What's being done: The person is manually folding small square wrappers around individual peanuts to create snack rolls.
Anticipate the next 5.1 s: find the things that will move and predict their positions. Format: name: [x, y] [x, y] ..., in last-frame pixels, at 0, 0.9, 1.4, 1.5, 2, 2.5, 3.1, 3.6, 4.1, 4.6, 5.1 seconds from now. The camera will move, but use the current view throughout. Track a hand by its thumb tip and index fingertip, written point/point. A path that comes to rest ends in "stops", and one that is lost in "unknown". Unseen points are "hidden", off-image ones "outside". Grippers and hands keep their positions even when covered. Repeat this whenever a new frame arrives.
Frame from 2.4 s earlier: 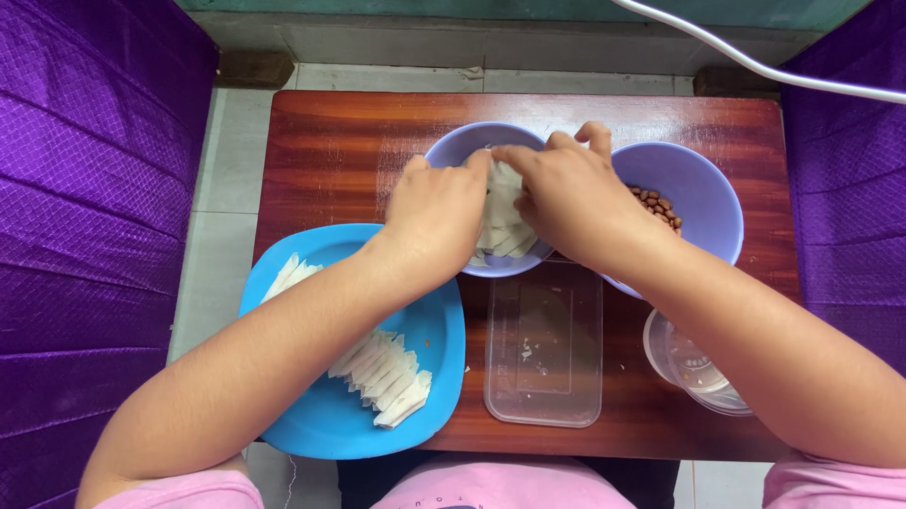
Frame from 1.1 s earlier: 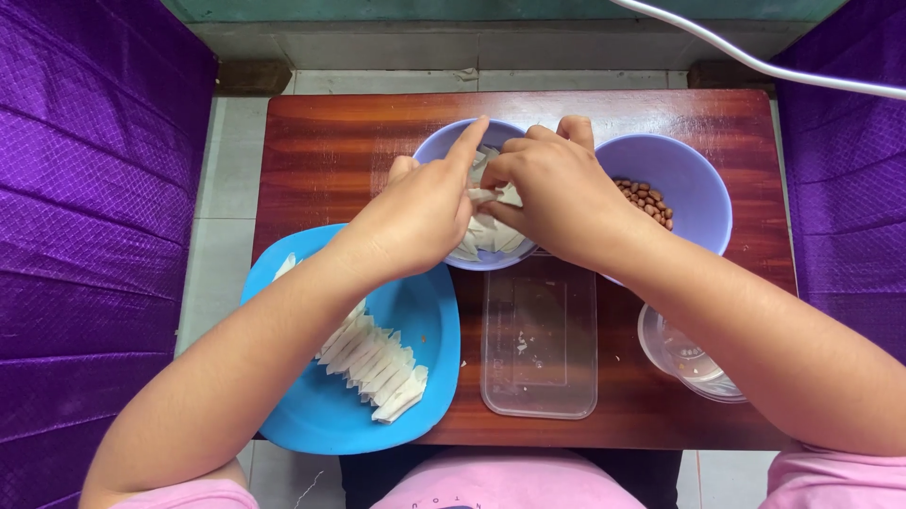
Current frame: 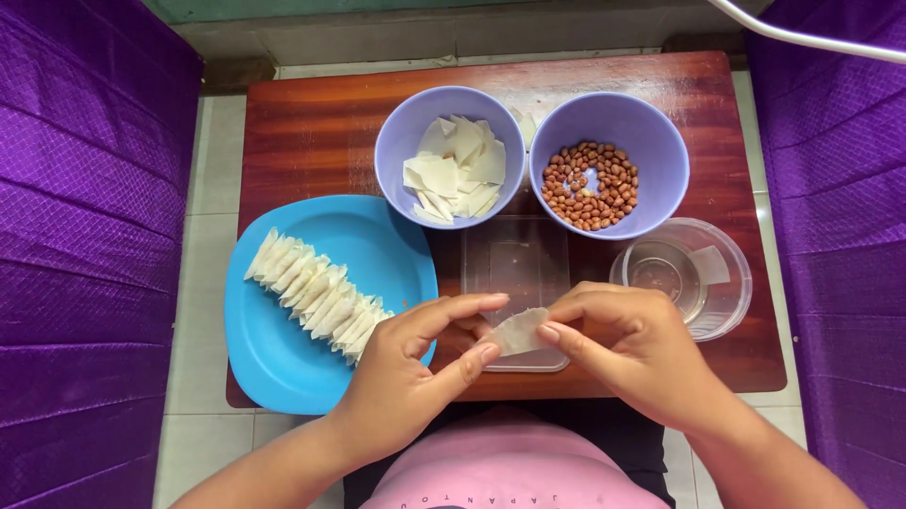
small white pastry wrapper: hidden hidden hidden hidden [465, 160] [463, 166] [521, 314] [540, 348] [531, 338] [530, 349] [529, 332]
left hand: [493, 349]/[508, 301] [442, 188]/[442, 182] [431, 192]/[433, 184] [428, 191]/[430, 184] [448, 161]/[454, 166] [463, 178]/[463, 178] [503, 316]/[526, 323] [544, 362]/[559, 357] [522, 349]/[542, 353] [527, 362]/[548, 335] [527, 346]/[534, 320]
right hand: [541, 331]/[540, 342] [490, 189]/[485, 193] [481, 171]/[485, 175] [480, 166]/[486, 171] [481, 151]/[484, 163] [483, 172]/[468, 170] [535, 318]/[523, 285] [541, 356]/[535, 321] [544, 342]/[531, 317] [558, 344]/[547, 343] [546, 347]/[544, 328]

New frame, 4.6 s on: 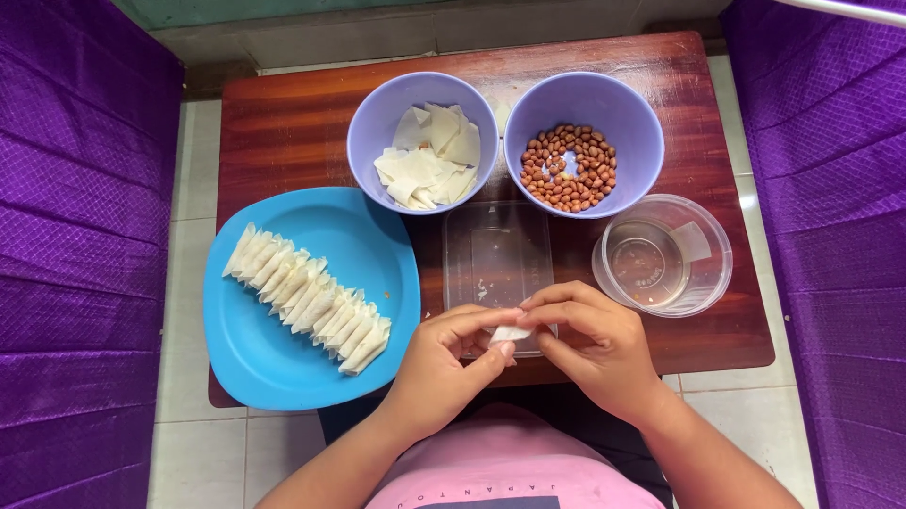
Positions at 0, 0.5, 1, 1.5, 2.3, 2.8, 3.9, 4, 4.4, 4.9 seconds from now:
small white pastry wrapper: [510, 334] [508, 316] [508, 303] [496, 303] [499, 287] [498, 296] [498, 296] [498, 296] [498, 296] [496, 289]
reddish-brown peanut: hidden hidden hidden hidden hidden hidden hidden hidden [568, 155] [501, 309]
left hand: [505, 345]/[526, 317] [504, 328]/[511, 302] [491, 317]/[495, 277] [486, 320]/[494, 306] [499, 319]/[496, 291] [537, 175]/[530, 195] [527, 172]/[533, 180] [528, 175]/[533, 181] [520, 164]/[531, 179] [497, 341]/[496, 320]
right hand: [536, 325]/[524, 324] [524, 329]/[521, 310] [526, 310]/[515, 289] [514, 294]/[493, 277] [527, 319]/[520, 294] [611, 181]/[594, 153] [560, 189]/[568, 181] [562, 189]/[570, 182] [570, 177]/[568, 161] [508, 318]/[501, 298]

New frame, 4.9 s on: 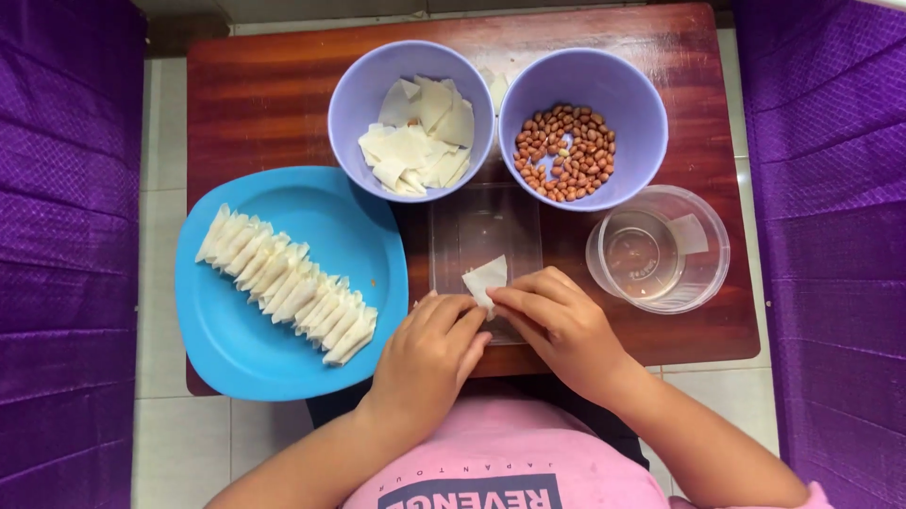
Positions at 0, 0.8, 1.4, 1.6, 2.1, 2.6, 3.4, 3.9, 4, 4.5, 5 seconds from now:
left hand: [486, 335]/[485, 314] [490, 318]/[486, 315] [488, 315]/[482, 319] [488, 322]/[479, 324] [477, 316]/[484, 314] [480, 312]/[485, 310] [481, 314]/[483, 301] [486, 316]/[487, 300] stops

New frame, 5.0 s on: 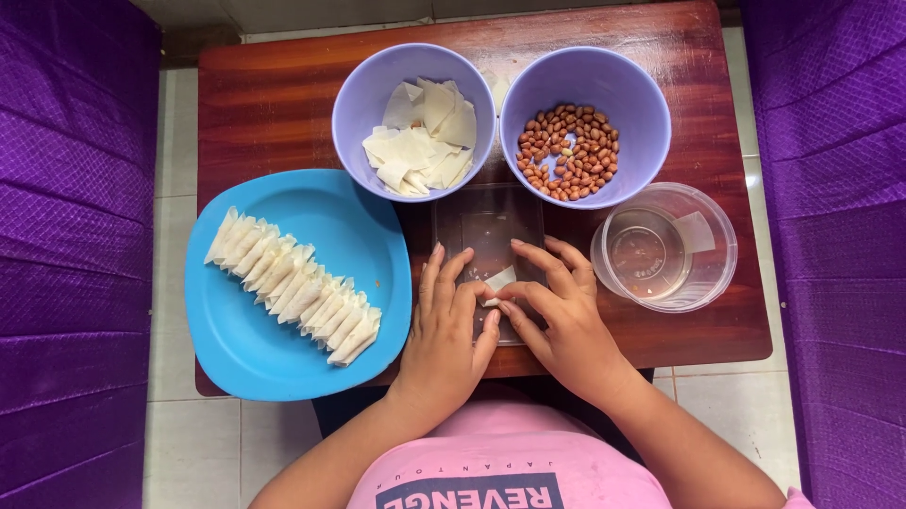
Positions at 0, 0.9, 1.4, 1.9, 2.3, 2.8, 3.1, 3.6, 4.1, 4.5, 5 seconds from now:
right hand: [506, 303]/[502, 296] [505, 302]/[501, 293] [502, 295]/[500, 288] [503, 301]/[497, 288] [504, 301]/[502, 294] [563, 319]/[560, 300] [626, 287]/[647, 287] [685, 310]/[643, 259] [531, 305]/[512, 289] [529, 309]/[497, 291] [540, 302]/[509, 292]

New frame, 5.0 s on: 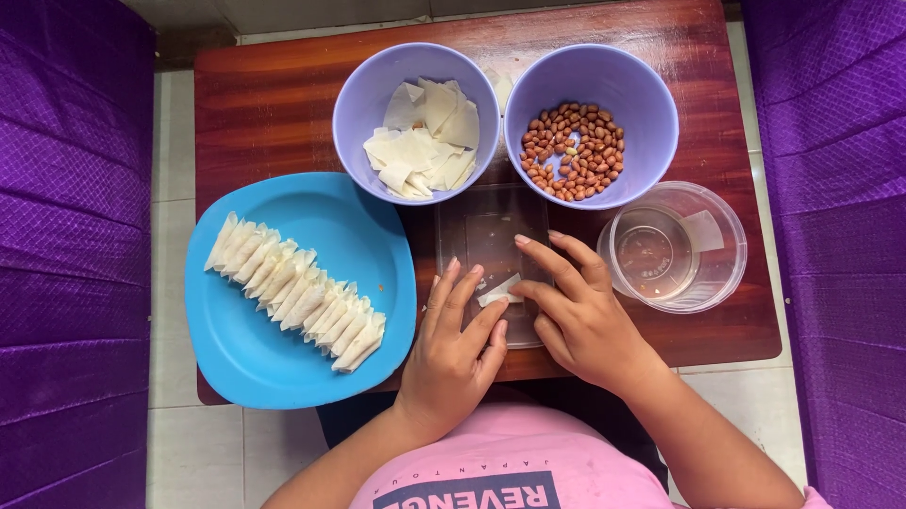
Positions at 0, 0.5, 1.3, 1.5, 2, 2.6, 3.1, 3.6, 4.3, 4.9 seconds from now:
small white pastry wrapper: [498, 293] [500, 294] [505, 293] [502, 302] [498, 299] [501, 299] [501, 301] [498, 302] [494, 335] [507, 353]
left hand: [499, 322]/[505, 303] [501, 322]/[505, 302] [500, 324]/[500, 292] [498, 320]/[500, 297] [492, 311]/[496, 301] [490, 309]/[494, 299] [493, 306]/[490, 301] [501, 310]/[497, 293] [498, 335]/[505, 326] [514, 349]/[522, 351]
right hand: [544, 304]/[513, 293] [541, 297]/[517, 284] [506, 299]/[510, 290] [507, 307]/[509, 297] [508, 307]/[506, 293] [510, 302]/[505, 290] [511, 302]/[507, 290] [513, 299]/[511, 292] [513, 336]/[499, 321] [531, 348]/[520, 343]

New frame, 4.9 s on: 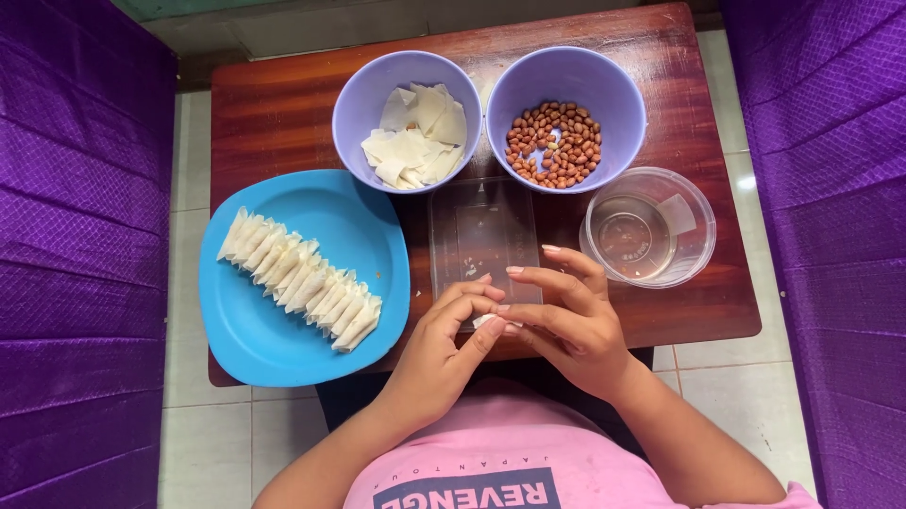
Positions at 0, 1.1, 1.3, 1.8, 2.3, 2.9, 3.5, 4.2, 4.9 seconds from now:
small white pastry wrapper: [491, 322] [467, 331] [445, 342] [358, 357] [306, 315] [311, 300] [310, 289] hidden hidden
left hand: [497, 319]/[507, 323] [477, 325]/[489, 330] [460, 348]/[472, 331] [375, 361]/[367, 340] [308, 321]/[304, 312] [311, 308]/[309, 299] [307, 304]/[311, 296] [396, 137]/[399, 136] [394, 112]/[398, 124]
right hand: [514, 320]/[504, 315] [493, 334]/[485, 320] [472, 341]/[458, 330] [378, 349]/[369, 345] [315, 312]/[314, 309] [319, 297]/[319, 288] [359, 286]/[351, 279] [454, 156]/[455, 145] [439, 114]/[443, 112]

